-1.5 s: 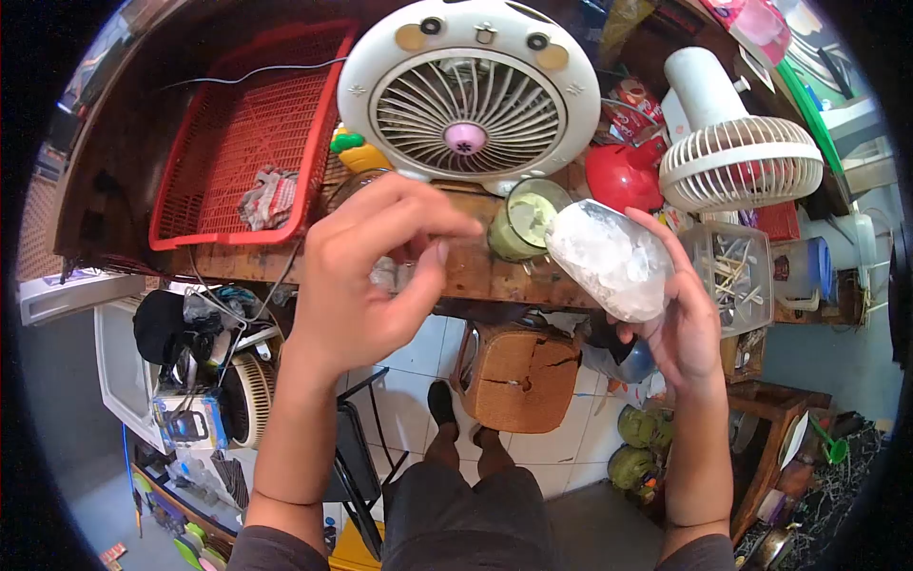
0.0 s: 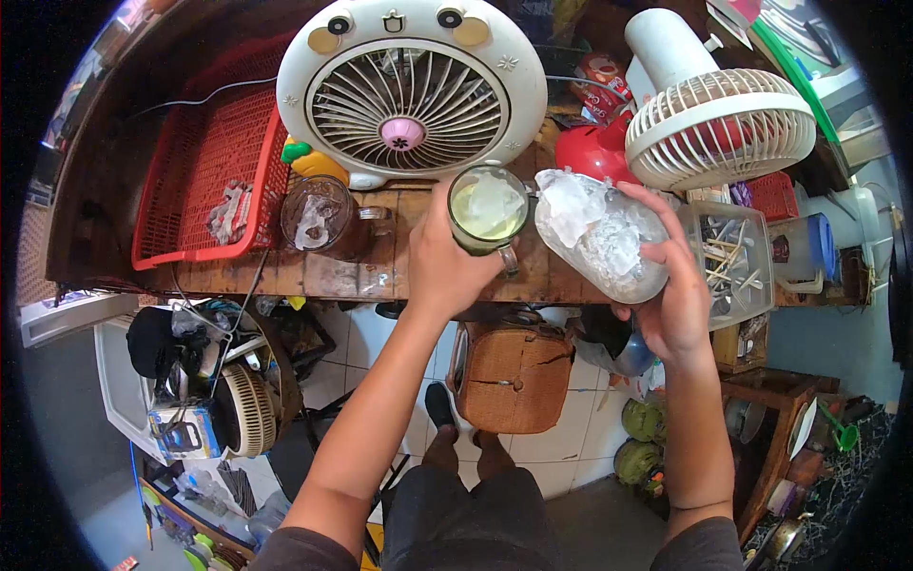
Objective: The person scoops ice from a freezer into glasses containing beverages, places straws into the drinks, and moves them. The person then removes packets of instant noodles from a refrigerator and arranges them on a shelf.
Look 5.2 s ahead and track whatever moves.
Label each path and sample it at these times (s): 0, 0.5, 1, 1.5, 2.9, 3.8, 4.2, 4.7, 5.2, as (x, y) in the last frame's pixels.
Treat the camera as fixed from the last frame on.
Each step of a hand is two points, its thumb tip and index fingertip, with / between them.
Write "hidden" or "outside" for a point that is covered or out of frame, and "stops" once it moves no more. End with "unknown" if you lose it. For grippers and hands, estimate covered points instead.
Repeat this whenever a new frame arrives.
clear plastic bag of ice: (602, 236) (591, 250) (587, 237) (597, 240) (606, 212) (589, 227) (577, 364) (350, 508) (240, 533)
glass mug of green drink: (486, 210) (500, 225) (508, 220) stops
left hand: (509, 241)/(470, 181) (512, 261)/(477, 185) (489, 231)/(498, 194) (484, 208)/(489, 194) (462, 215)/(499, 201) (477, 232)/(490, 214) (439, 423)/(441, 415) outside (238, 555)/(235, 539)
right hand: (652, 250)/(620, 187) (638, 256)/(614, 193) (610, 236)/(598, 192) (640, 248)/(612, 181) (662, 220)/(631, 157) (643, 234)/(639, 180) (617, 408)/(606, 336) (361, 553)/(336, 506) (242, 555)/(238, 532)

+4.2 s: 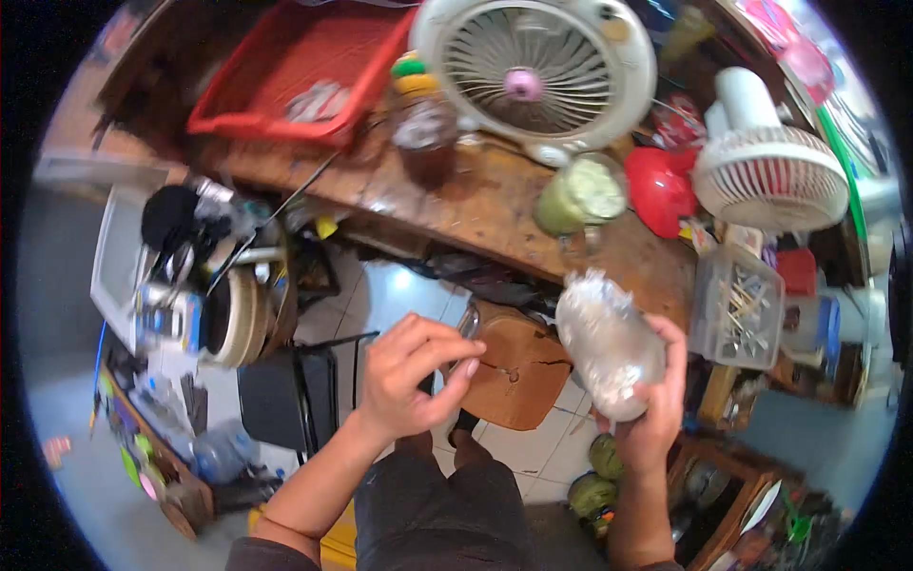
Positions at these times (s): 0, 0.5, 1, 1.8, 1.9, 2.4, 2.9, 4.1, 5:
clear plastic bag of ice: (609, 343) (325, 441) (187, 442) (138, 267) (137, 267) (137, 267) hidden hidden hidden
white chest freezer lid: (97, 171) (97, 171) (97, 171) (97, 171) (97, 171) (84, 183) (111, 253) hidden (112, 253)
silver table knife: hidden hidden (94, 332) (135, 257) (135, 255) (121, 331) (125, 444) (491, 529) (627, 241)
left hand: (468, 359)/(478, 347) (323, 526)/(317, 526) (177, 464)/(180, 447) (130, 269)/(125, 259) (99, 245)/(94, 231) unknown
right hand: (649, 381)/(648, 317) (325, 490)/(314, 431) (182, 465)/(186, 439) (142, 283)/(144, 280) (142, 282)/(145, 281) (127, 288)/(127, 284) (136, 458)/(135, 456) (482, 544)/(489, 531) (640, 286)/(640, 261)

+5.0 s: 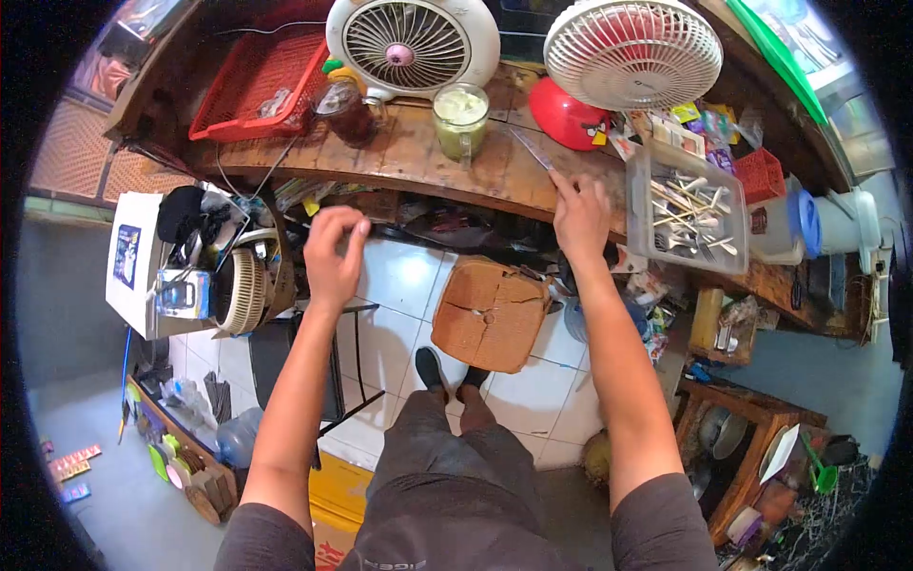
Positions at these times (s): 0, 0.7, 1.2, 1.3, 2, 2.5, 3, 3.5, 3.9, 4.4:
glass mug of green drink: (461, 121) (463, 118) (462, 105) (462, 104) (637, 287) (808, 339) (833, 281) (838, 269) stops
glass mug of brown drink: (347, 111) (344, 112) (406, 127) (414, 126) (577, 325) (791, 341) (822, 284) (828, 274) stops
silver table knife: (539, 158) (557, 175) stops
left hand: (363, 224)/(360, 224) (368, 134)/(338, 103) (412, 157)/(400, 112) (413, 161)/(404, 113) (480, 313)/(458, 307) (865, 300)/(865, 283) (881, 245)/(875, 222) (880, 237)/(874, 222) (879, 235)/(874, 220) (877, 229)/(871, 215)
right hand: (561, 196)/(553, 173) (449, 155)/(462, 153) (425, 149)/(431, 152) (404, 158)/(433, 158) (550, 354)/(598, 350) (777, 350)/(783, 367) (814, 291)/(816, 301) (818, 283)/(826, 297) stops

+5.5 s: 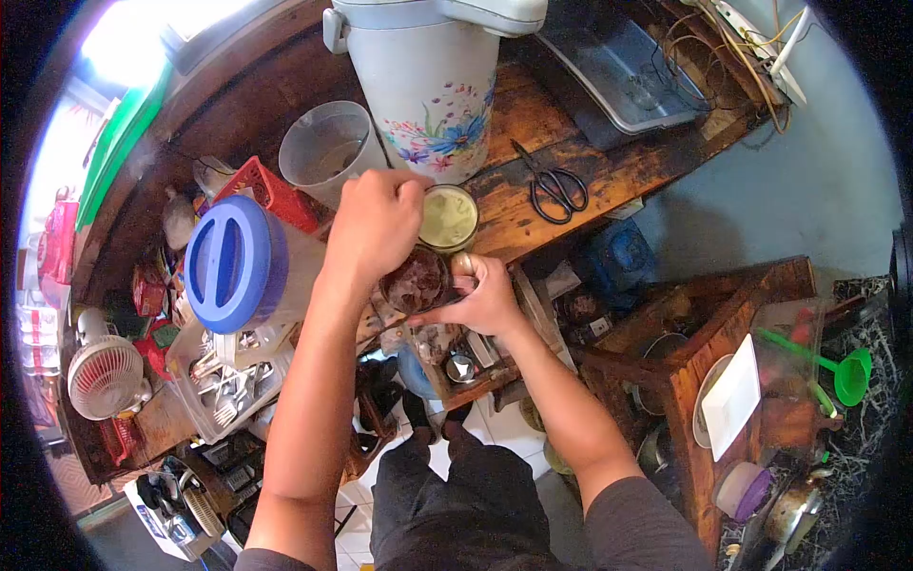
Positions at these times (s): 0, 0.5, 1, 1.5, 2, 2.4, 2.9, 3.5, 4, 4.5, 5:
glass mug of green drink: (445, 218) (420, 215) stops
glass mug of brown drink: (414, 280) (396, 277) (383, 267) stops
left hand: (413, 184)/(426, 178) (384, 194)/(392, 180) (380, 366)/(390, 359) (400, 326)/(391, 325) (317, 475)/(315, 481) (158, 485)/(155, 487) (69, 349)/(68, 344) (85, 324)/(84, 326) (86, 326)/(86, 327) unknown
right hand: (414, 317)/(457, 290) (399, 313)/(449, 281) (385, 304)/(423, 276) (514, 286)/(500, 287) (356, 455)/(374, 458) (156, 435)/(159, 433) (146, 416)/(147, 414) (187, 439)/(193, 439) (194, 443)/(201, 443) (176, 448)/(179, 446) (201, 493)/(188, 481)

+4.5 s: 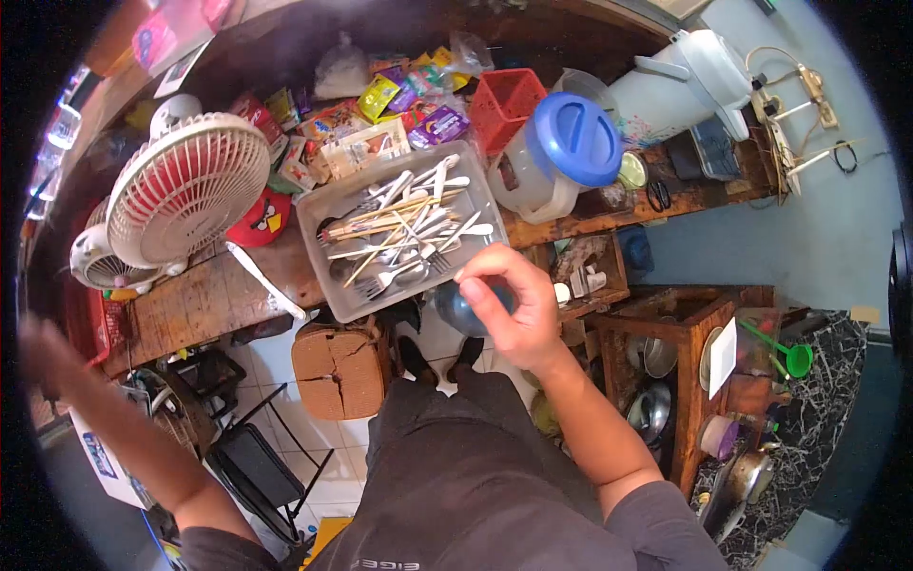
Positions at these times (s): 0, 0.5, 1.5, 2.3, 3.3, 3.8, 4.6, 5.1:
glass mug of brown drink: (605, 201) (605, 201) (605, 201) (605, 201) (602, 195) (593, 196) (575, 230) (579, 228)
blue drinking straw: hidden (714, 300) (738, 173) (742, 175) (714, 174) (714, 172) (714, 172) (664, 163)
blue drinking straw: hidden (540, 314) (665, 191) (639, 203) (639, 203) (639, 203) (624, 246) (629, 243)
right hand: (462, 283)/(465, 281) (559, 323)/(570, 302) (677, 166)/(679, 160) (680, 165)/(682, 159) (653, 180)/(654, 177) (647, 193)/(640, 192) (658, 178)/(668, 162) (649, 171)/(652, 167)

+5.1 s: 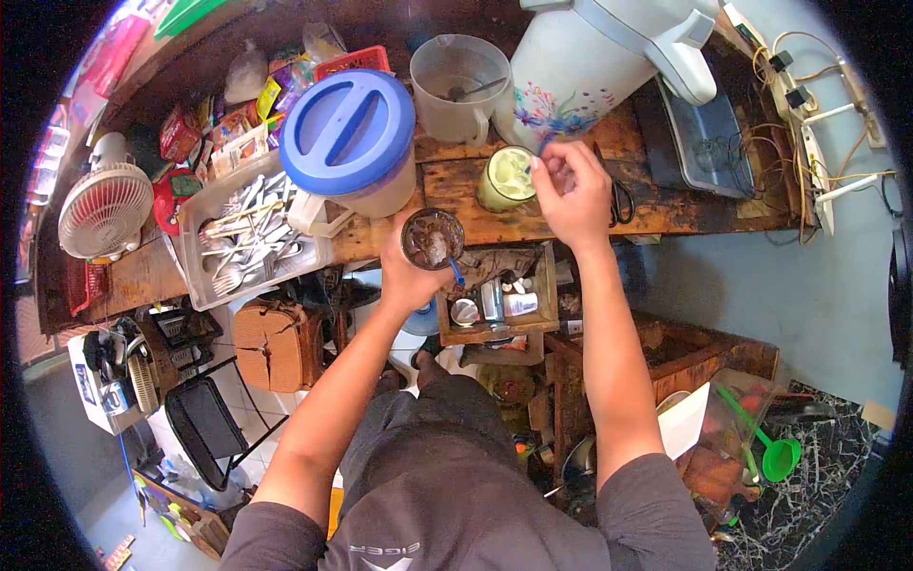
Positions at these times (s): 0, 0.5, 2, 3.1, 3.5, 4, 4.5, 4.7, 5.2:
glass mug of green drink: (509, 178) (511, 178) (215, 536) (166, 539) (136, 512) (94, 425) (84, 379) stops
glass mug of brown drink: (432, 240) (434, 240) outside outside (152, 554) (96, 467) (83, 412) (83, 406) (81, 417)
blue drinking straw: (544, 146) (560, 134) (179, 528) (146, 537) (118, 508) (79, 415) (72, 368) stops
blue drinking straw: (456, 271) (457, 277) outside (182, 565) (153, 541) (104, 460) (90, 400) (90, 392) (88, 386)
left hand: (455, 262)/(429, 215) (457, 262)/(428, 212) (249, 560)/(233, 562) (180, 561)/(181, 567) (155, 542)/(153, 546) (102, 458)/(98, 458) (89, 406)/(85, 403) (91, 402)/(86, 398) (103, 444)/(99, 442)
right hand: (537, 161)/(545, 156) (501, 214)/(530, 214) (228, 548)/(224, 540) (172, 543)/(167, 540) (142, 516)/(139, 513) (98, 429)/(96, 427) (87, 382)/(87, 380) stops

